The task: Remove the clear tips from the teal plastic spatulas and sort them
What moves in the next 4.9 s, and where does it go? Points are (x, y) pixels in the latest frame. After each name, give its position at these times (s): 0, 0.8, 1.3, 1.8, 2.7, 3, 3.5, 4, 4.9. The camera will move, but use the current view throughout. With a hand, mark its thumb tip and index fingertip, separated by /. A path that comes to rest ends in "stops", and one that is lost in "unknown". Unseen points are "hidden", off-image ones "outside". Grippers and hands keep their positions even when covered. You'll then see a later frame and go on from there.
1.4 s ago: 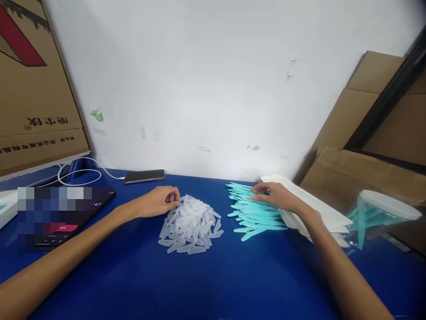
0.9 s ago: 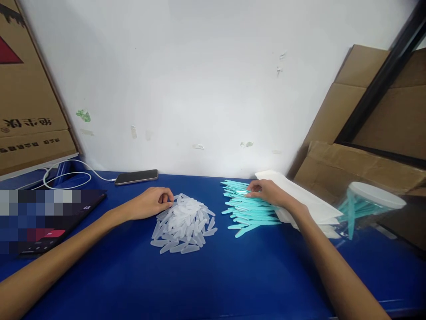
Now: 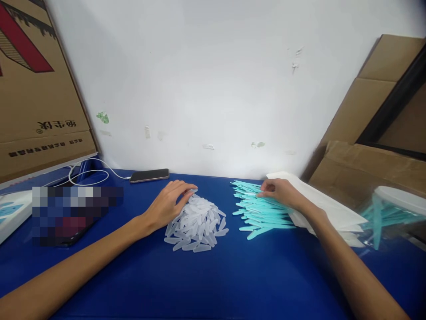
teal plastic spatula: hidden (218, 198) (218, 198) (214, 201) (213, 209) (213, 210) (195, 181) (184, 183) (191, 184)
clear plastic tip: (193, 191) (200, 199) (201, 200) (202, 202) (205, 211) (206, 211) hidden hidden hidden
left hand: (193, 194)/(198, 189) (198, 201)/(204, 196) (199, 203)/(207, 198) (200, 204)/(208, 199) (202, 215)/(216, 205) (202, 215)/(214, 208) (183, 184)/(185, 183) (172, 184)/(172, 186) (185, 197)/(189, 198)
right hand: (257, 195)/(263, 194) (226, 200)/(225, 199) (225, 200)/(224, 199) (223, 204)/(222, 202) (216, 213)/(212, 210) (216, 212)/(212, 210) (250, 186)/(251, 187) (257, 194)/(257, 194) (259, 193)/(257, 197)

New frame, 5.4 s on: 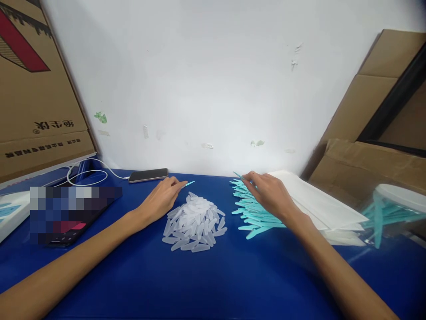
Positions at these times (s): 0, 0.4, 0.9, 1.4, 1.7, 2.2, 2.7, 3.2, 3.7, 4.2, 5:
teal plastic spatula: (242, 178) (225, 188) (219, 197) (213, 206) (207, 212) (191, 183) (182, 187) (178, 191) stops
teal plastic spatula: hidden hidden hidden hidden hidden hidden hidden hidden (251, 177) (218, 201) (208, 206)
clear plastic tip: hidden (196, 194) (200, 197) (200, 206) (196, 213) (175, 188) hidden hidden hidden hidden (166, 200)
clear plastic tip: hidden hidden hidden hidden hidden hidden hidden hidden hidden (199, 197) (199, 205)
left hand: (181, 189)/(189, 184) (198, 196)/(199, 194) (201, 196)/(196, 196) (207, 209)/(201, 209) (207, 215)/(201, 217) (179, 189)/(180, 189) (173, 191)/(172, 191) (185, 198)/(193, 198) (187, 194)/(187, 195) (200, 194)/(196, 192) (207, 208)/(203, 209)
right hand: (245, 182)/(246, 182) (230, 192)/(226, 189) (222, 202)/(218, 198) (215, 213)/(206, 199) (212, 217)/(202, 206) (247, 189)/(248, 189) (257, 193)/(258, 193) (260, 191)/(261, 195) (255, 181)/(254, 180) (220, 204)/(216, 198) (216, 209)/(208, 203)

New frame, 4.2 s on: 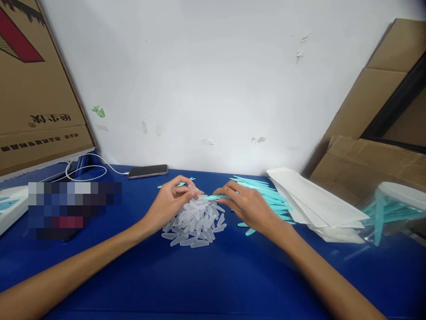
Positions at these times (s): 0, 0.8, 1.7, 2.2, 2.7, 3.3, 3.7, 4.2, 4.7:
teal plastic spatula: (217, 197) (207, 203) (208, 204) (187, 181) (185, 186) (191, 184) (191, 184) (191, 184) hidden
teal plastic spatula: hidden hidden hidden hidden hidden hidden hidden (229, 187) (215, 195)
clear plastic tip: (198, 193) (198, 202) (202, 204) hidden hidden hidden hidden hidden hidden
clear plastic tip: hidden hidden hidden hidden hidden hidden hidden (188, 180) (197, 192)
left hand: (199, 190)/(195, 188) (207, 204)/(202, 206) (202, 207)/(207, 203) (175, 186)/(175, 189) (179, 189)/(181, 188) (183, 194)/(191, 192) (184, 190)/(183, 192) (187, 184)/(194, 174) (199, 191)/(195, 190)
right hand: (220, 201)/(216, 195) (215, 206)/(207, 199) (217, 203)/(217, 204) (257, 185)/(256, 184) (259, 189)/(258, 189) (260, 189)/(260, 191) (258, 182)/(260, 185) (233, 189)/(232, 186) (224, 198)/(216, 193)

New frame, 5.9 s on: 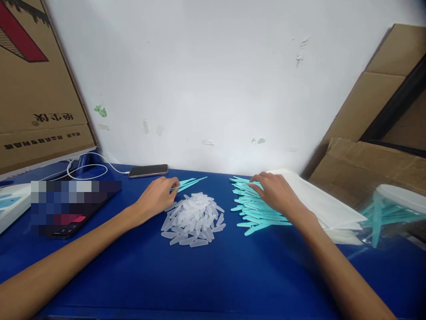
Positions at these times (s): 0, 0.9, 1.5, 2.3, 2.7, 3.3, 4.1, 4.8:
teal plastic spatula: hidden hidden (235, 181) (214, 196) (211, 201) (195, 180) (190, 187) hidden
left hand: (177, 189)/(178, 189) (179, 189)/(182, 190) (184, 194)/(182, 195) (196, 199)/(199, 197) (199, 205)/(206, 201) (180, 188)/(181, 189) (182, 190)/(183, 192) (174, 204)/(169, 206)
right hand: (251, 184)/(251, 182) (253, 184)/(253, 187) (242, 183)/(238, 180) (224, 198)/(219, 195) (216, 206)/(210, 197) (252, 186)/(252, 184) (257, 189)/(255, 189) (252, 181)/(245, 178)

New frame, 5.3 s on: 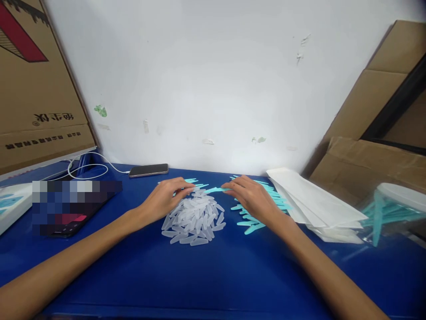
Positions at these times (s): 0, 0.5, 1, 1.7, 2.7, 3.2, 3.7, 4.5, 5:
teal plastic spatula: (218, 189) (213, 193) (206, 184) (192, 186) (196, 186) (196, 186) (196, 186) hidden hidden
clear plastic tip: (194, 188) (202, 194) (193, 187) hidden hidden hidden hidden hidden hidden
clear plastic tip: hidden hidden hidden hidden hidden (188, 194) (191, 185) (198, 191) (199, 191)
left hand: (193, 189)/(196, 189) (200, 195)/(203, 196) (191, 188)/(193, 186) (181, 191)/(180, 191) (191, 198)/(196, 197) (190, 195)/(192, 196) (189, 187)/(193, 184) (195, 191)/(198, 190) (196, 189)/(197, 189)
right hand: (229, 192)/(223, 188) (223, 197)/(217, 191) (226, 188)/(219, 178) (252, 183)/(249, 184) (255, 187)/(254, 190) (257, 184)/(257, 189) (232, 189)/(229, 189) (227, 192)/(229, 198) (227, 193)/(229, 200)

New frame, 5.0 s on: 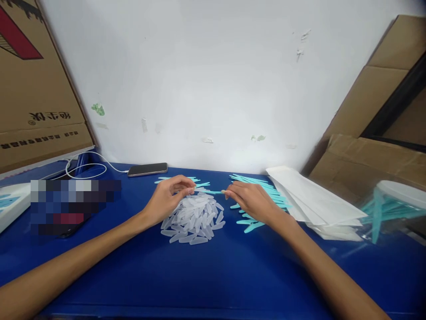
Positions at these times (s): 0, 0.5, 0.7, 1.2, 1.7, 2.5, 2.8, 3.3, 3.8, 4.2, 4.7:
teal plastic spatula: (217, 192) (215, 194) (214, 193) (213, 194) (209, 197) (193, 184) (190, 183) (192, 186) stops
left hand: (195, 188)/(196, 188) (196, 191)/(197, 191) (196, 191)/(197, 190) (198, 193)/(198, 193) (198, 196)/(205, 195) (179, 186)/(182, 188) (178, 187)/(182, 188) (179, 190)/(184, 190) (181, 190)/(190, 189) (175, 196)/(197, 192) (181, 194)/(191, 197)
right hand: (226, 191)/(229, 199) (224, 193)/(228, 200) (225, 192)/(229, 199) (222, 194)/(229, 202) (218, 198)/(223, 204) (245, 178)/(248, 183) (245, 180)/(248, 184) (245, 182)/(246, 183) (248, 186)/(249, 188) (251, 190)/(251, 191) (253, 189)/(252, 190)

